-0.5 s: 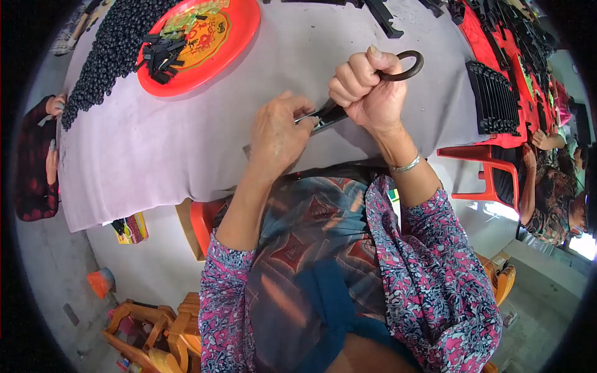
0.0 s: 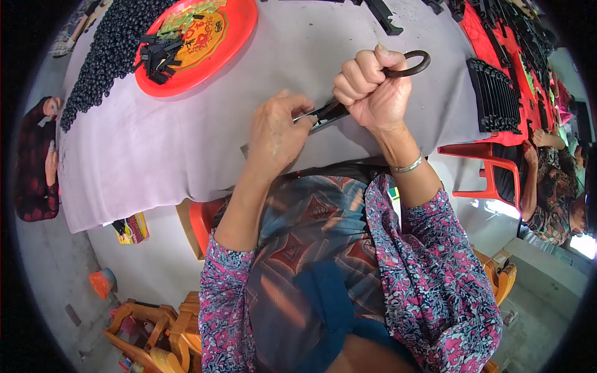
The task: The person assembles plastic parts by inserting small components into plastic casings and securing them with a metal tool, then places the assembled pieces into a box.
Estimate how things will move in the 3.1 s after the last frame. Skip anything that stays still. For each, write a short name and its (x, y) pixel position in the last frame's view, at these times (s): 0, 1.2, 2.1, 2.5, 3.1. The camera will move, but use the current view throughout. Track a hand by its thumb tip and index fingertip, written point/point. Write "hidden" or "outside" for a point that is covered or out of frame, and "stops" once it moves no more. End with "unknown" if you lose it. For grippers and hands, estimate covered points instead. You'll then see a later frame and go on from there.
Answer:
dark metal tool with loop handle: (373, 82) (374, 83) (369, 87) (372, 81) (361, 80)
right hand: (383, 44)/(383, 82) (396, 52)/(386, 83) (388, 56)/(379, 87) (390, 51)/(381, 83) (376, 47)/(369, 81)

